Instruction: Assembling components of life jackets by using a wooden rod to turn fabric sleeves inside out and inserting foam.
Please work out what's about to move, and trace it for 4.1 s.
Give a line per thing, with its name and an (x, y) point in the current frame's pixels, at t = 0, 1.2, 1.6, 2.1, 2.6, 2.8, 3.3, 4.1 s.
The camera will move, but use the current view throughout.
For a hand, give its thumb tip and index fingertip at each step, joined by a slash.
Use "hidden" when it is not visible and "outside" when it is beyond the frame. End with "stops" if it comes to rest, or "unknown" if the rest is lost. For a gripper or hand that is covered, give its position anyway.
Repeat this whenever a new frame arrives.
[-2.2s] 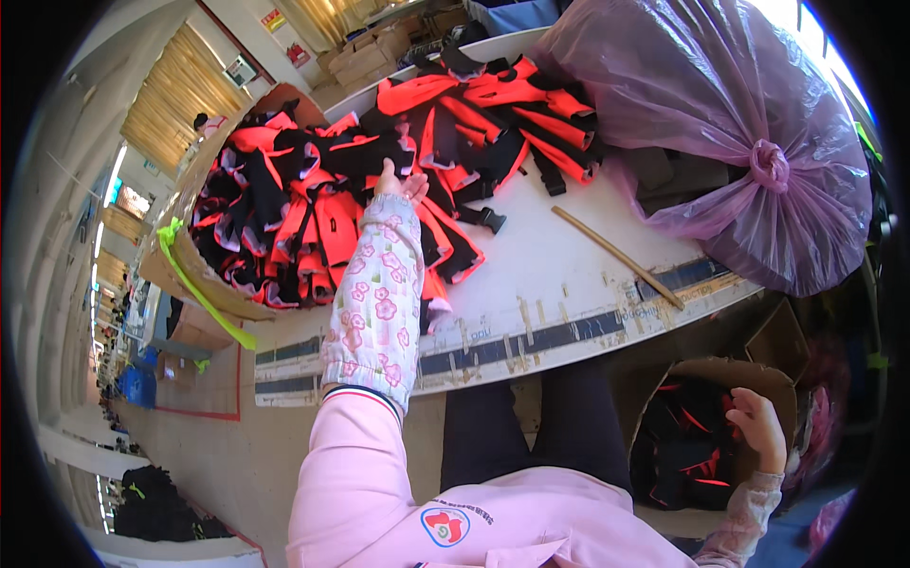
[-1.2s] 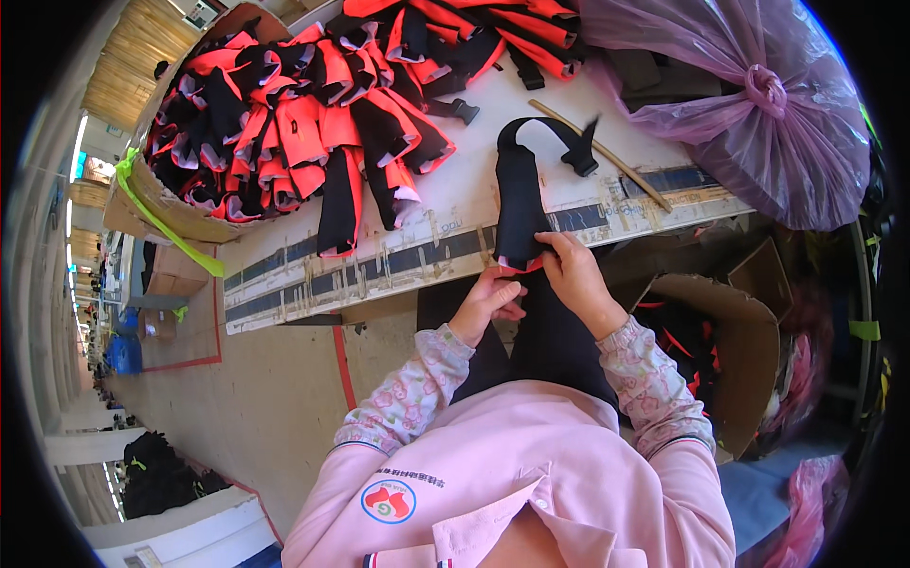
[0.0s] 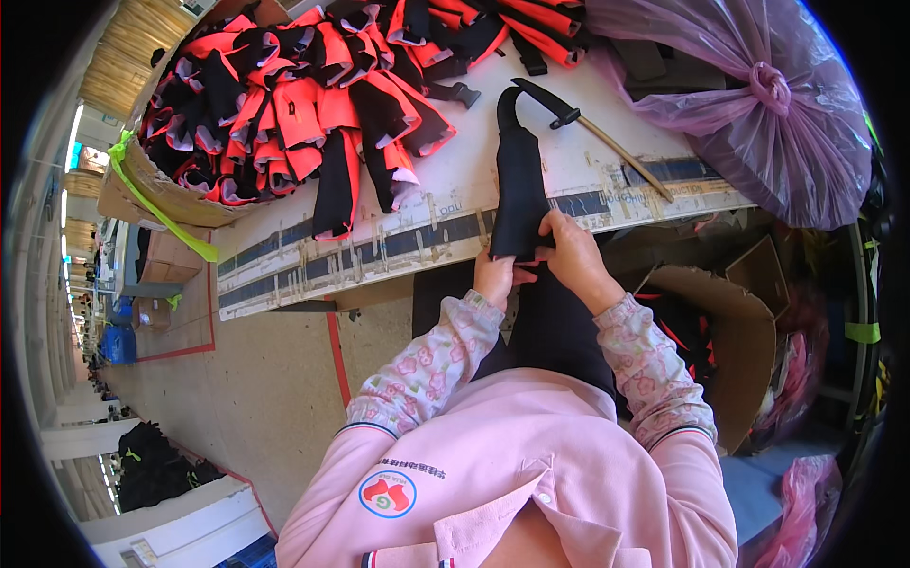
wooden rod: (614, 146) (614, 146) (614, 146) (601, 133) (607, 172) (602, 293) (595, 315) (553, 264)
left hand: (516, 244)/(526, 248) (526, 246)/(542, 247) (525, 244)/(539, 243) (530, 244)/(544, 241) (536, 245)/(550, 238) (541, 248)/(552, 241) (539, 246)/(558, 246) (548, 246)/(567, 249)
right hand: (545, 251)/(552, 231) (496, 214)/(511, 162) (489, 213)/(510, 167) (620, 179)/(618, 154) (661, 253)/(654, 240) (661, 361)/(650, 365) (657, 387)/(648, 401) (574, 293)/(566, 309)

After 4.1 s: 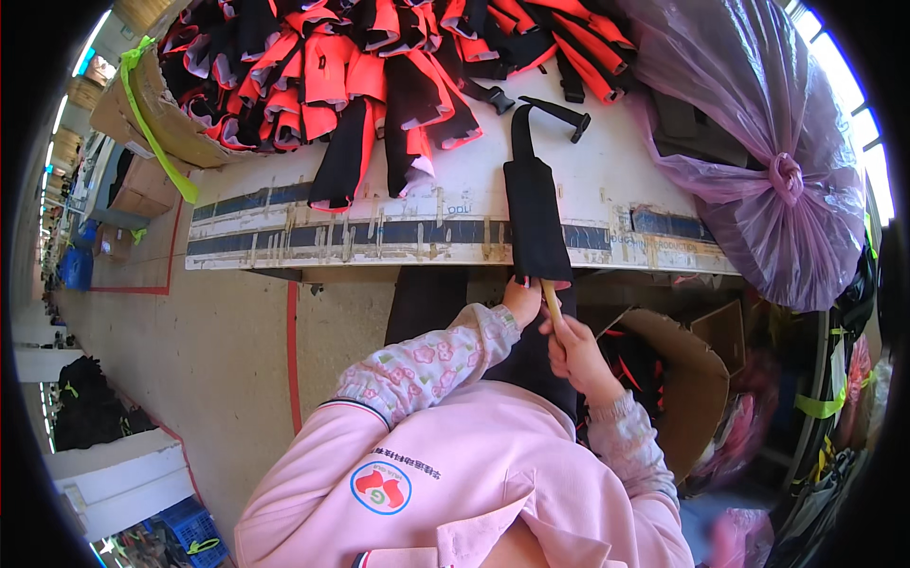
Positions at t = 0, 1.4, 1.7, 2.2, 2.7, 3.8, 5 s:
black and neon-red fabric sleeve with buckle strap: (536, 220) (533, 219) (516, 191) (526, 208) (526, 205) (528, 206) (545, 215)
wooden rod: (549, 291) (565, 295) (620, 243) (618, 214) stops
dark gray foam insert: hidden hidden hidden (697, 146) (701, 161) (604, 174) (552, 274)
left hand: (541, 270)/(559, 277) (535, 269)/(547, 278) (516, 238)/(533, 252) (526, 258)/(539, 273) (527, 254)/(542, 269) (529, 251)/(542, 267) (550, 277)/(559, 279)
right hand: (562, 323)/(551, 337) (573, 340)/(567, 353) (643, 327)/(644, 326) (734, 155)/(753, 162) (726, 177)/(727, 157) (654, 196)/(670, 179) (551, 312)/(548, 309)

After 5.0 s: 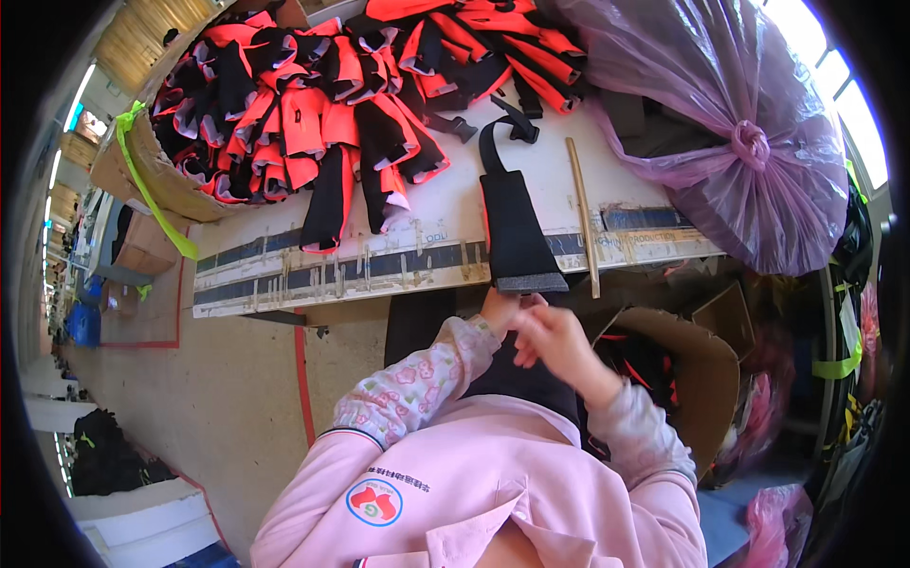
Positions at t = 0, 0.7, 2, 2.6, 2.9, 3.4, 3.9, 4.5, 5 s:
black and neon-red fabric sleeve with buckle strap: (515, 227) (507, 239) (490, 231) (481, 228) (486, 227) (475, 240) (536, 237) hidden hidden
black and neon-red fabric sleeve with buckle strap: (384, 196) (384, 196) (384, 196) (384, 196) (384, 196) (384, 196) (384, 196) (434, 195) (508, 259)
left hand: (529, 285)/(538, 286) (526, 300)/(535, 301) (500, 283)/(515, 298) (490, 291)/(499, 290) (474, 274)/(488, 283) (489, 298)/(490, 305) (499, 304)/(503, 295) (432, 245)/(437, 214) (496, 314)/(486, 286)
right hand: (524, 315)/(523, 313) (520, 317)/(516, 309) (519, 290)/(505, 271) (497, 302)/(484, 271) (486, 305)/(484, 272) (444, 231)/(459, 186) (571, 245)/(575, 224) (683, 373)/(694, 350) (540, 304)/(537, 263)

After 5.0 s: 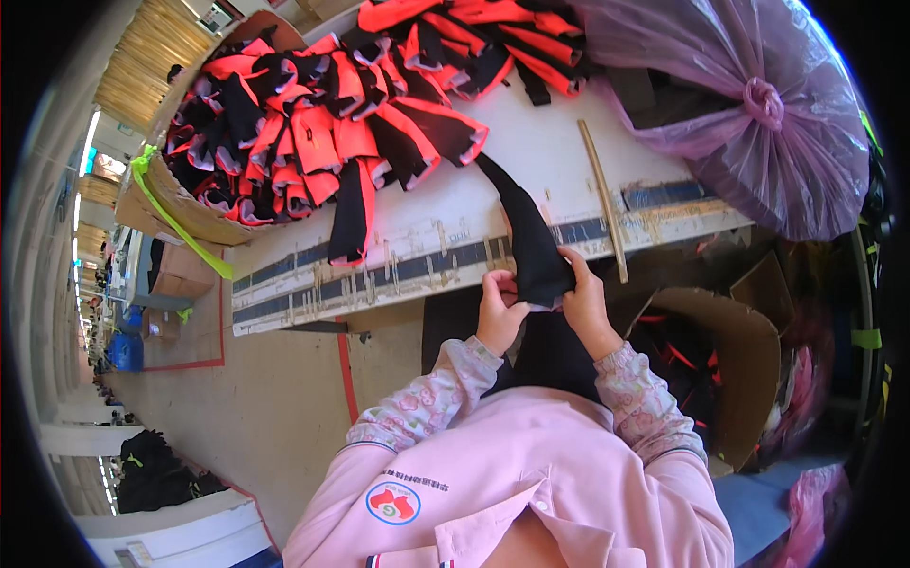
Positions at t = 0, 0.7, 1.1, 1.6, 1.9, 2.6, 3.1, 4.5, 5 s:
black and neon-red fabric sleeve with buckle strap: (536, 250) (573, 263) (528, 201) (524, 212) (526, 223) (521, 224) (519, 227) (525, 224) (536, 234)
wooden rod: (606, 200) (606, 200) (606, 200) (606, 200) (606, 200) (606, 200) (606, 200) (606, 186) (648, 251)
left hand: (530, 305)/(517, 278) (560, 306)/(546, 302) (517, 234)/(504, 231) (516, 264)/(501, 257) (503, 273)/(507, 280) (529, 268)/(538, 270) (529, 270)/(543, 269) (533, 269)/(549, 268) (555, 268)/(570, 271)
right hand: (573, 292)/(566, 252) (584, 318)/(586, 295) (558, 245)/(556, 224) (556, 255)/(557, 230) (552, 266)/(557, 239) (557, 264)/(557, 234) (554, 272)/(557, 240) (583, 216)/(596, 192) (637, 272)/(634, 278)

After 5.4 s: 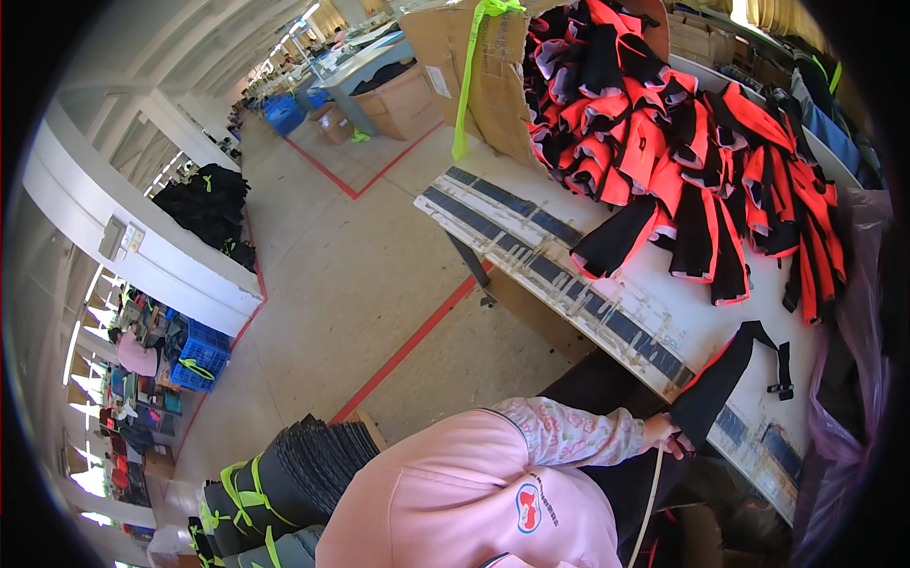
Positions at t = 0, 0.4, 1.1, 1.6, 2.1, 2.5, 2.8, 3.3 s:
black and neon-red fabric sleeve with buckle strap: (708, 392) (707, 392) (704, 390) (691, 373) (701, 380) (697, 382) (696, 374) (707, 389)
wooden rod: (650, 504) (655, 507) (677, 470) (669, 436) (681, 463) (677, 448) (679, 447) (687, 452)
left hand: (691, 426)/(697, 436) (687, 426)/(694, 436) (681, 426)/(684, 440) (672, 425)/(675, 446) (684, 427)/(673, 443) (681, 436)/(674, 450) (673, 431)/(677, 447) (679, 432)/(683, 442)
right hand: outside outside (660, 509)/(651, 520) (673, 447)/(658, 462) (676, 512)/(667, 526) (684, 448)/(669, 471) (666, 478)/(648, 491) (661, 479)/(647, 485)

